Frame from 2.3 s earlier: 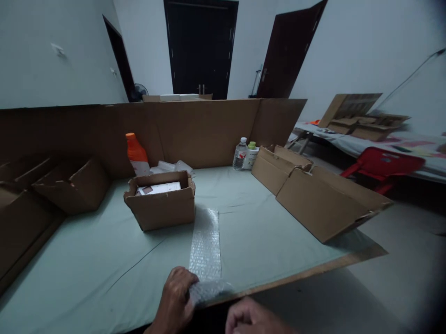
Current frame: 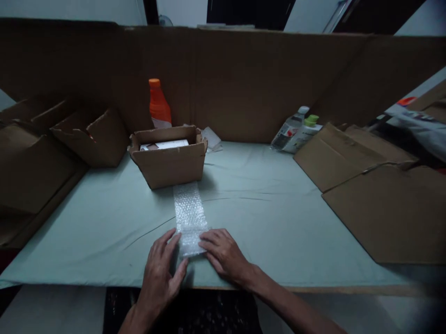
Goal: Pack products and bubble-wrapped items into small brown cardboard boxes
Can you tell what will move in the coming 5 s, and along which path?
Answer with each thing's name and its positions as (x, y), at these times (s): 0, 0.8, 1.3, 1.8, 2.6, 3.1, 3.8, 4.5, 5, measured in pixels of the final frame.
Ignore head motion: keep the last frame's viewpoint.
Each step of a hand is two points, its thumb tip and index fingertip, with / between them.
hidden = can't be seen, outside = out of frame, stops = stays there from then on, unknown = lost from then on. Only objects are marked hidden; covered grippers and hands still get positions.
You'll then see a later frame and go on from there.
bubble wrap strip: (190, 221) (186, 225) (188, 239) (184, 247) (209, 236) (222, 175) (197, 170) (196, 167) (294, 206)
small cardboard box with white carton: (169, 159) (169, 159) (169, 159) (169, 159) (173, 154) (167, 192) (159, 195) (165, 189) (264, 203)
left hand: (183, 254)/(182, 234) (179, 246)/(182, 237) (178, 254)/(180, 241) (176, 248)/(169, 230) (159, 150)/(162, 142) (159, 221)/(173, 219) (166, 228)/(177, 230) (156, 211)/(142, 200) (221, 217)/(214, 199)
right hand: (205, 250)/(196, 247) (204, 241)/(196, 229) (198, 250)/(190, 239) (194, 251)/(188, 244) (212, 230)/(210, 235) (229, 170)/(223, 166) (197, 169)/(195, 174) (205, 196)/(204, 185) (288, 237)/(288, 229)

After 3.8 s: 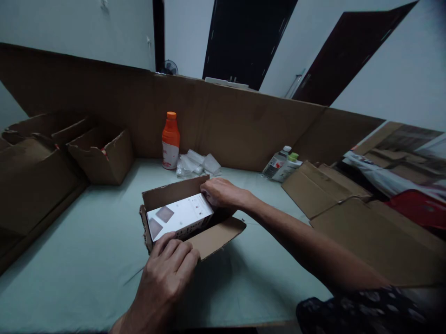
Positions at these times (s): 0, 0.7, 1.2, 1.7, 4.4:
bubble wrap strip: (208, 196) (206, 192) (293, 234) (299, 213) hidden
small cardboard box with white carton: (187, 221) (178, 214) (258, 233) (267, 207) (298, 192)
small cardboard box with red snack packets: (103, 157) (103, 157) (103, 157) hidden (135, 161)
left hand: (191, 256)/(199, 258) (168, 237)/(150, 224) (230, 243)/(222, 225) (252, 209)/(242, 203) (127, 183)/(130, 185)
right hand: (209, 195)/(206, 200) (215, 222)/(212, 211) (291, 264)/(289, 256) (288, 241)/(293, 227) unknown

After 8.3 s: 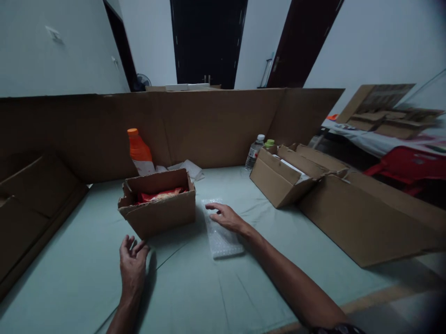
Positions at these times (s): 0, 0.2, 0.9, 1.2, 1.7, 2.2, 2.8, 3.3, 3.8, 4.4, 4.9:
bubble wrap strip: (222, 231) (219, 227) (220, 239) (224, 244) (230, 246) (228, 249) (230, 255) (230, 257) (230, 260) (222, 242) (221, 239)
left hand: (147, 240)/(127, 233) (146, 244)/(128, 236) (204, 289)/(202, 256) (216, 295)/(215, 263) (211, 283)/(206, 258) (215, 291)/(217, 272) (216, 295)/(224, 290) (216, 296)/(224, 292) (211, 293)/(219, 287) (206, 282)/(211, 270) (208, 271)/(208, 258)
right hand: (211, 216)/(203, 207) (223, 229)/(218, 221) (234, 270)/(231, 273) (239, 283)/(235, 285) (230, 248)/(226, 248) (226, 273)/(221, 273) (227, 236)/(224, 227) (225, 223)/(223, 221) (223, 212)/(221, 213) (228, 251)/(221, 244) (227, 246)/(223, 247)

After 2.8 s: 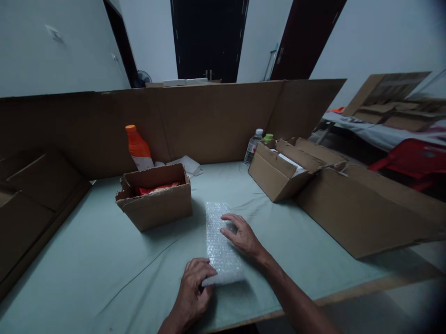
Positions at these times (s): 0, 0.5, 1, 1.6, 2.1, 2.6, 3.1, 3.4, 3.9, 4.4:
bubble wrap strip: (222, 244) (222, 246) (222, 249) (215, 232) stops
left hand: (210, 282)/(218, 278) (210, 283)/(217, 280) (205, 281)/(213, 275) (201, 270)/(206, 259) (203, 261)/(204, 249) (203, 260)/(204, 249) (203, 263)/(205, 254) (203, 263)/(205, 253) (202, 262)/(202, 250) (202, 260)/(199, 248)
right hand: (222, 228)/(219, 220) (222, 216)/(220, 215) (220, 206)/(218, 207) (223, 242)/(216, 235) (221, 237)/(218, 238) (222, 239)/(219, 240) stops

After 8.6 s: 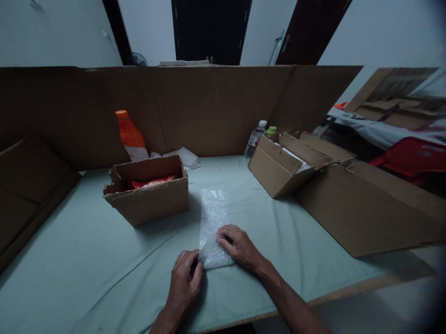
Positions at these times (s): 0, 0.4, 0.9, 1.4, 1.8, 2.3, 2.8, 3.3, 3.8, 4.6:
bubble wrap strip: (213, 230) (208, 240) (208, 235) (208, 235) (207, 236) (199, 246) (201, 242) (197, 249) (197, 255) (194, 270)
left hand: (200, 262)/(204, 257) (192, 278)/(196, 266) (133, 207)/(124, 199) (129, 214)/(120, 209) (172, 281)/(169, 254) (185, 286)/(190, 279) (188, 269)/(193, 246) (185, 281)/(192, 270) (185, 288)/(192, 274) (186, 284)/(188, 268)
right hand: (218, 238)/(217, 241) (215, 247)/(212, 247) (190, 193)/(187, 180) (183, 197)/(177, 183) (215, 225)/(208, 219) (210, 256)/(200, 250) (214, 270)/(205, 254) (206, 276)/(200, 269) (205, 282)/(199, 276) (209, 282)/(200, 269)

